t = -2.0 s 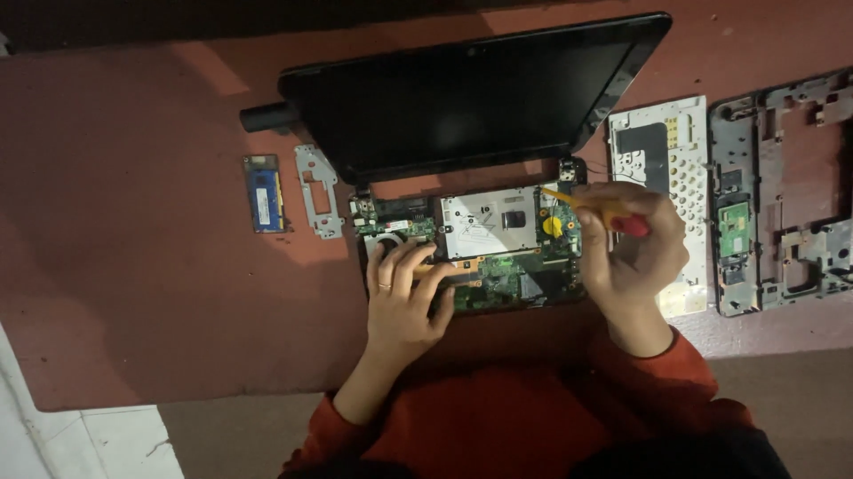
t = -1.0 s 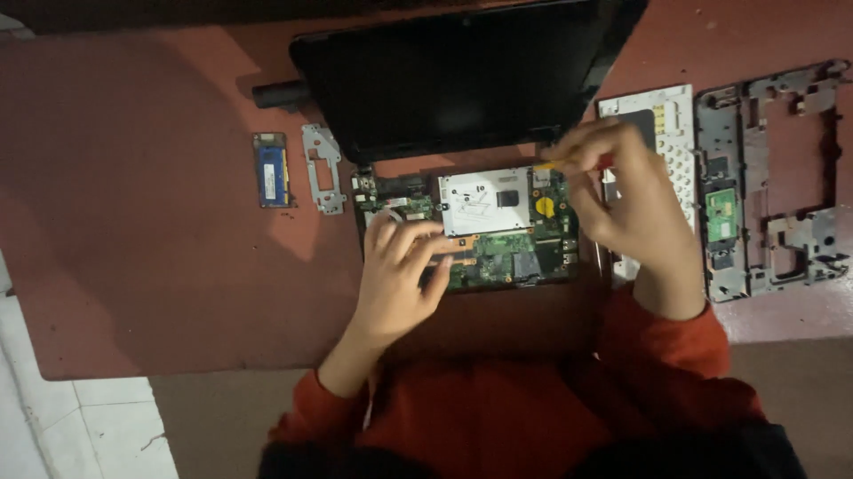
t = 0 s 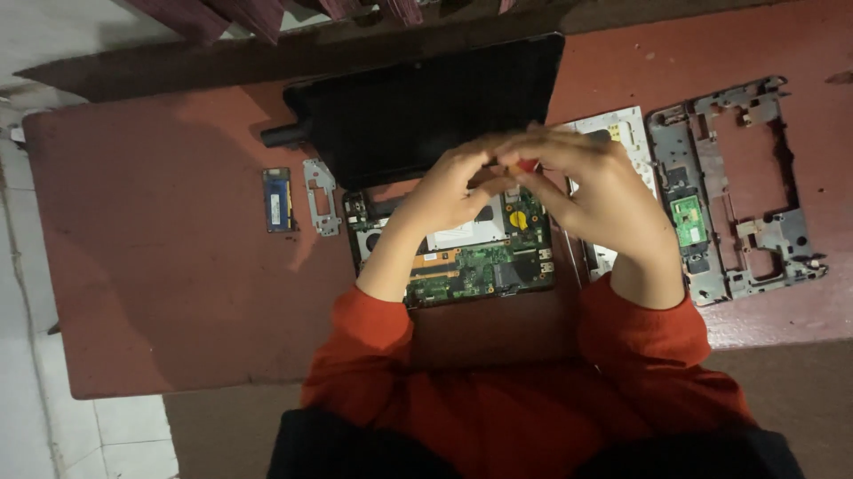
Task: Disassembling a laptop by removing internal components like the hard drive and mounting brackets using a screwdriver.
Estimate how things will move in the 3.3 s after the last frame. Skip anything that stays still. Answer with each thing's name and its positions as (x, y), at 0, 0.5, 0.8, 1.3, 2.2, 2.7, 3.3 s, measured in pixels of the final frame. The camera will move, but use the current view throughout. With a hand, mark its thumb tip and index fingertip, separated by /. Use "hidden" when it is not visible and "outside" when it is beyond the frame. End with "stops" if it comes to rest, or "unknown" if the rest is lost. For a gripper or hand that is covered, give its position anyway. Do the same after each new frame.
left hand: (516, 186)/(517, 166) (510, 181)/(504, 182) (520, 190)/(519, 154) (522, 191)/(520, 171) stops
right hand: (521, 182)/(505, 157) (537, 177)/(515, 142) (497, 191)/(502, 132) (499, 205)/(512, 126) (520, 196)/(524, 157) (516, 205)/(511, 158) (503, 203)/(502, 148)

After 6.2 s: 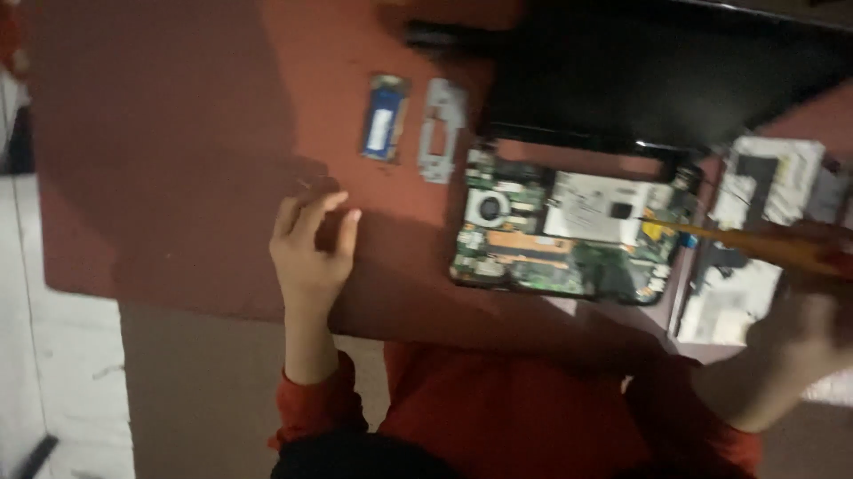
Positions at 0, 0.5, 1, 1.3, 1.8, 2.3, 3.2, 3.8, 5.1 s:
yellow screwdriver with red cap: (766, 245) (668, 269) (636, 242) (619, 237) (610, 227) (608, 246) (596, 250) (607, 244) (613, 235)
left hand: (360, 213)/(349, 195) (546, 249)/(554, 222) (555, 263)/(557, 224) (545, 256)/(560, 219) (552, 253)/(560, 225) (574, 231)/(582, 227) (590, 243)/(604, 220) (590, 247)/(599, 224) (592, 242)/(601, 213)
right hand: (788, 283)/(817, 260) (654, 264)/(681, 271) (612, 244)/(659, 254) (599, 240)/(637, 246) (597, 244)/(593, 248) (626, 263)/(658, 282) (621, 263)/(607, 254) (605, 262)/(600, 238) (635, 261)/(630, 239)

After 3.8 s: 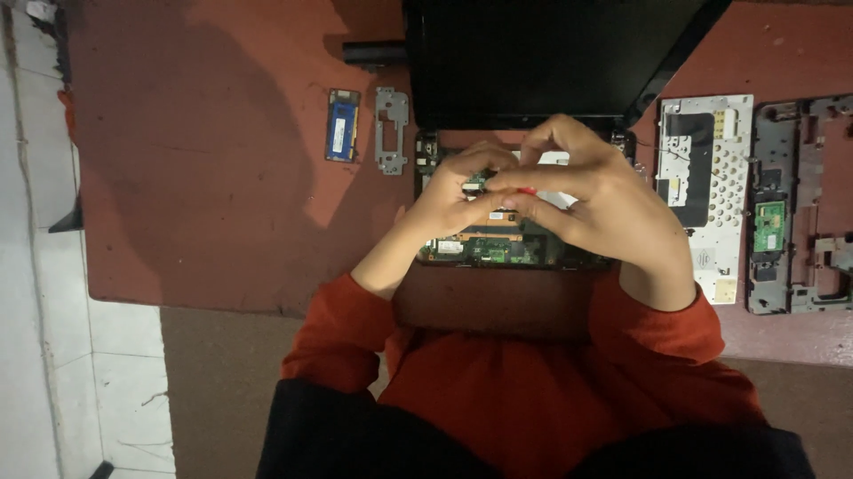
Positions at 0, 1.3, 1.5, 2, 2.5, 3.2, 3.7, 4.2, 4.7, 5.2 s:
yellow screwdriver with red cap: (517, 192) (522, 180) (521, 184) (790, 200) (749, 264) (732, 266) (721, 269) (668, 267) (639, 262) (641, 262)
left hand: (513, 202)/(517, 178) (512, 196)/(515, 168) (512, 199)/(520, 174) (495, 186)/(505, 170) (498, 176)/(497, 176) (496, 183)/(497, 178) (495, 181)/(487, 170) (495, 183)/(489, 182) (504, 182)/(486, 186) (495, 183)/(488, 186)
right hand: (511, 205)/(494, 180) (530, 196)/(511, 173) (531, 202)/(507, 175) (823, 224)/(852, 169) (757, 275)/(794, 248) (740, 272)/(775, 250) (726, 273)/(756, 250) (660, 244)/(680, 219) (628, 219)/(643, 209) (630, 221)/(643, 208)

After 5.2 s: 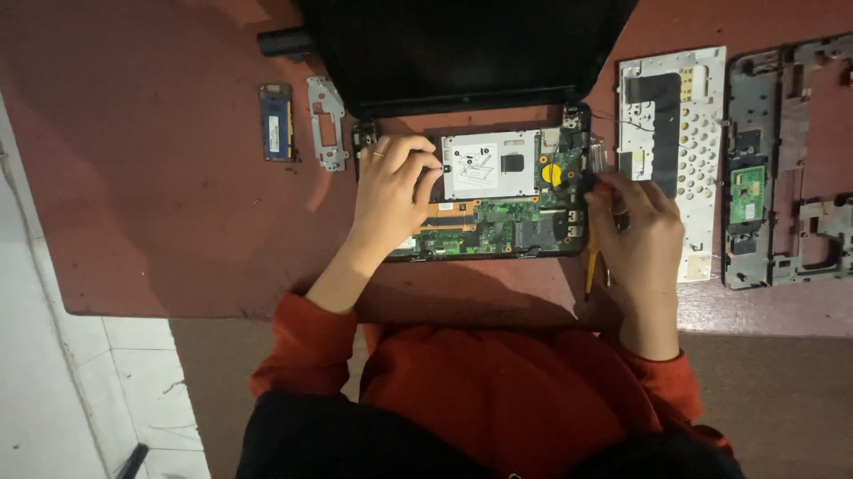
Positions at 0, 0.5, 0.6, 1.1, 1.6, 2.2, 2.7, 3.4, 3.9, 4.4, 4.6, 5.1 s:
silver hard drive in metal caddy: (489, 165) (489, 165) (489, 165) (489, 165) (489, 165) (489, 165) (490, 165) (496, 168) (487, 166) (501, 216) (492, 249) (492, 250)
left hand: (442, 167)/(435, 170) (447, 172)/(439, 161) (441, 171)/(444, 160) (448, 165)/(436, 167) (443, 164)/(444, 152) (446, 168)/(438, 164) (445, 168)/(437, 166) (420, 169)/(429, 171) (413, 170)/(428, 170) (458, 214)/(461, 157) (467, 238)/(478, 204) (465, 241)/(484, 220)
right hand: (591, 192)/(603, 177) (588, 191)/(602, 177) (589, 192)/(602, 178) (589, 193)/(603, 178) (588, 195)/(603, 179) (586, 197)/(600, 180) (505, 193)/(521, 163) (515, 153)/(527, 166) (494, 152)/(499, 156) (519, 181)/(514, 203) (511, 206)/(510, 228) (516, 228)/(498, 231)

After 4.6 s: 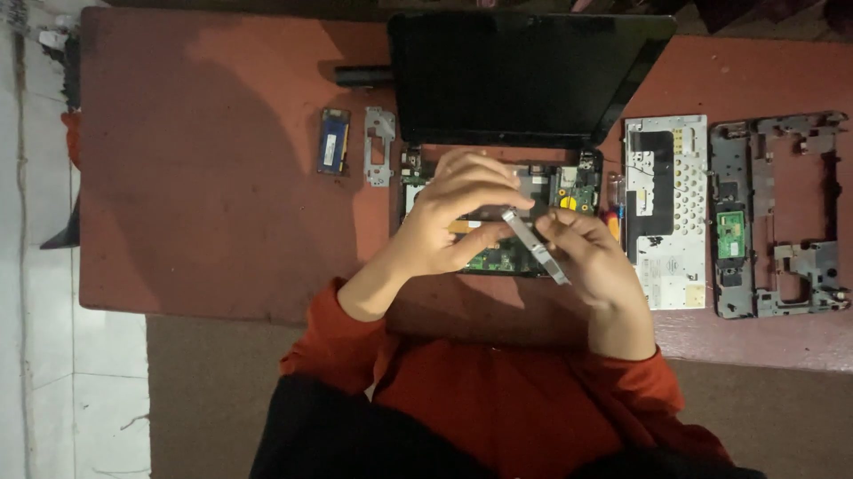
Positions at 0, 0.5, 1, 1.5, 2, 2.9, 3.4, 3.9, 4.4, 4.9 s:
yellow screwdriver with red cap: (613, 229) (613, 229) hidden hidden hidden (687, 256) (652, 297) (622, 280) (621, 249) (616, 215)
silver hard drive in metal caddy: (536, 246) (533, 249) (511, 270) (506, 265) (500, 255) (499, 219) (488, 197) (478, 195) (476, 194) (467, 185)
left hand: (518, 232)/(532, 201) (517, 234)/(535, 216) (519, 248)/(523, 157) (524, 245)/(518, 153) (518, 237)/(513, 159) (494, 174)/(517, 184) (487, 184)/(492, 130) (475, 184)/(475, 138) (476, 184)/(465, 135) (470, 177)/(456, 139)
right hand: (542, 220)/(539, 239) (541, 242)/(524, 244) (542, 240)/(540, 230) (574, 220)/(543, 236) (588, 215)/(576, 208) (681, 275)/(770, 198) (648, 293)/(754, 308) (623, 298)/(711, 303) (638, 259)/(709, 238) (631, 218)/(651, 194)

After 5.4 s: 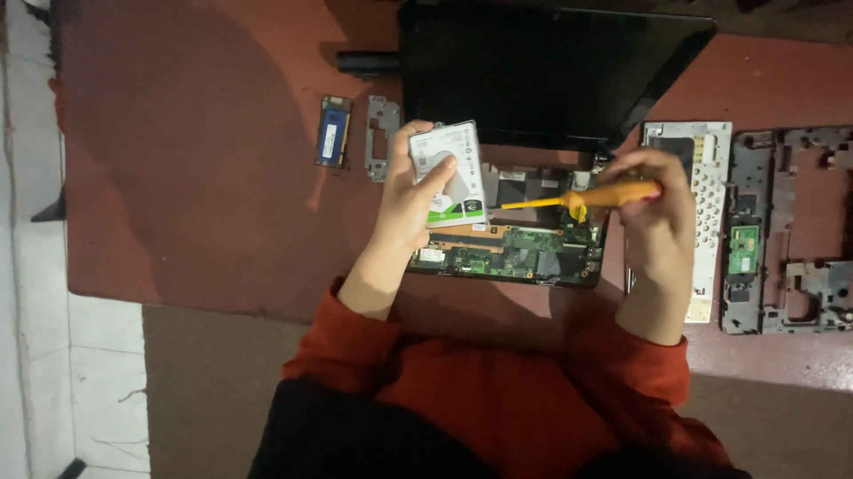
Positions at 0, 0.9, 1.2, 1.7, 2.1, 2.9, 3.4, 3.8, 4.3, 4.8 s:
yellow screwdriver with red cap: (586, 198) (576, 192) (577, 193) (576, 193) (578, 188) (577, 189) (578, 187) (607, 179) (592, 183) (560, 201)
silver hard drive in metal caddy: (448, 174) (440, 167) (442, 170) (440, 168) (445, 170) (440, 166) (440, 165) (456, 192) (469, 200) (469, 200)
left hand: (451, 165)/(431, 128) (451, 154)/(424, 119) (451, 155)/(426, 122) (451, 155)/(427, 121) (455, 156)/(431, 121) (452, 153)/(425, 118) (452, 153)/(425, 117) (454, 177)/(454, 149) (506, 199)/(502, 184) (326, 229)/(323, 223)
right hand: (645, 192)/(629, 158) (638, 172)/(615, 161) (628, 177)/(606, 170) (624, 180)/(616, 167) (638, 167)/(613, 157) (609, 183)/(624, 168) (610, 163)/(632, 165) (644, 162)/(666, 159) (630, 164)/(650, 164) (594, 184)/(603, 180)

